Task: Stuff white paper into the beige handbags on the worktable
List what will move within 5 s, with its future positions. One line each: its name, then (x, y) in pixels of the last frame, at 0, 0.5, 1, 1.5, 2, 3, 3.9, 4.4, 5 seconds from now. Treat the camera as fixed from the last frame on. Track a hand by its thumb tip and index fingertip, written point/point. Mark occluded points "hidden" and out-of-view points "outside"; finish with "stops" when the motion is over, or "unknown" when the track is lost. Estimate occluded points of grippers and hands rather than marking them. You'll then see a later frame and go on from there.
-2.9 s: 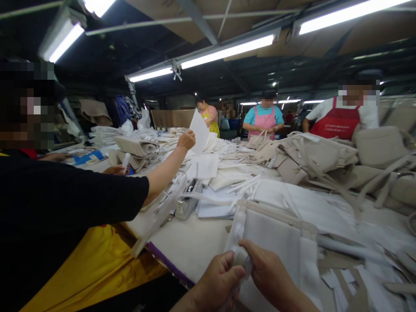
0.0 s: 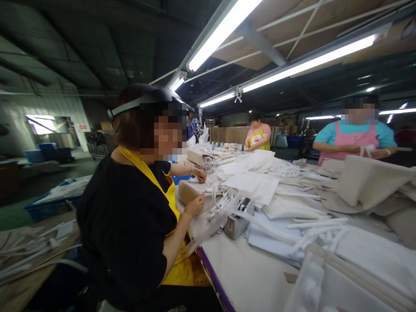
beige handbag with white wrapping: (348, 290) (348, 290) (348, 290) (348, 290) (348, 290) (348, 290) (348, 290) (348, 290) outside

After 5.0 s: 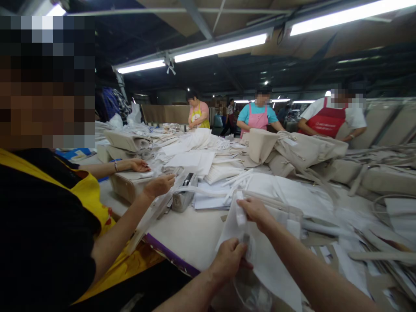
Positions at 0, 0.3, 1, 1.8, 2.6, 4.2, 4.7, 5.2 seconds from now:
beige handbag with white wrapping: (270, 234) (277, 231) (291, 253) (277, 231) (279, 226) (273, 236) hidden hidden
white-wrapped bag strap: (244, 234) (250, 243) (259, 250) (250, 247) (249, 248) (247, 242) hidden hidden
left hand: (249, 241)/(246, 250) (249, 235)/(250, 244) (354, 227)/(374, 220) unknown
right hand: (237, 202)/(238, 208) (251, 232)/(247, 227) (252, 253)/(256, 237) (262, 229)/(258, 246) (257, 227)/(254, 229) (364, 273)/(348, 265) (333, 264)/(327, 267) (330, 233)/(323, 232)

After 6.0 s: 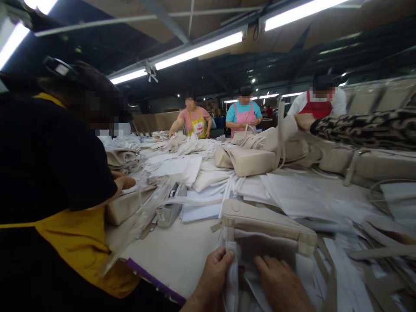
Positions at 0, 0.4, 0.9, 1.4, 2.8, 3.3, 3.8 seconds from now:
beige handbag with white wrapping: (268, 243) (267, 245) (264, 247) (267, 243) (262, 239) stops
left hand: (235, 251)/(241, 253) (233, 251)/(238, 250) (231, 252)/(236, 252) (233, 253)/(237, 253) (233, 253)/(228, 253) (233, 255)/(232, 253) (234, 257)/(235, 250)
right hand: (270, 271)/(255, 262) (272, 264)/(262, 260) (264, 261)/(260, 267) (248, 253)/(246, 260) (246, 252)/(243, 241) (247, 256)/(249, 241) (246, 253)/(243, 244)

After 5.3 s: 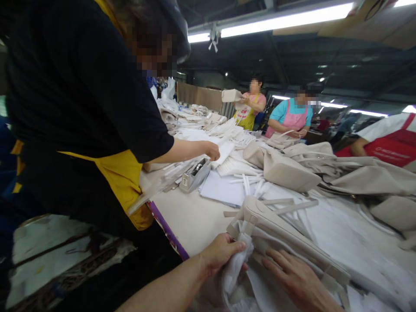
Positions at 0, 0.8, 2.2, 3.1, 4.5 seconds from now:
beige handbag with white wrapping: (289, 247) (275, 257) (275, 253) (283, 243) hidden
beige paper strip: (259, 257) (234, 236) (237, 245) (244, 248) hidden
left hand: (247, 246)/(249, 249) (246, 250)/(248, 248) (246, 252)/(249, 249) (250, 255)/(253, 248) unknown
right hand: (278, 270)/(262, 262) (243, 239)/(243, 245) (246, 242)/(240, 240) (256, 253)/(244, 250) unknown

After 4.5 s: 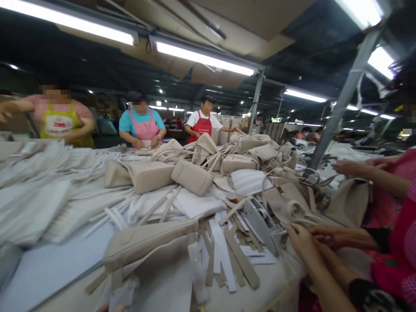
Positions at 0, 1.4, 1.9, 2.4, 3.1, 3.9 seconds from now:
beige paper strip: hidden hidden (123, 302) (117, 307) stops
right hand: (287, 225)/(287, 228) (296, 240)/(295, 246) (296, 250)/(296, 256) outside (121, 310)/outside (126, 302)/(133, 308)

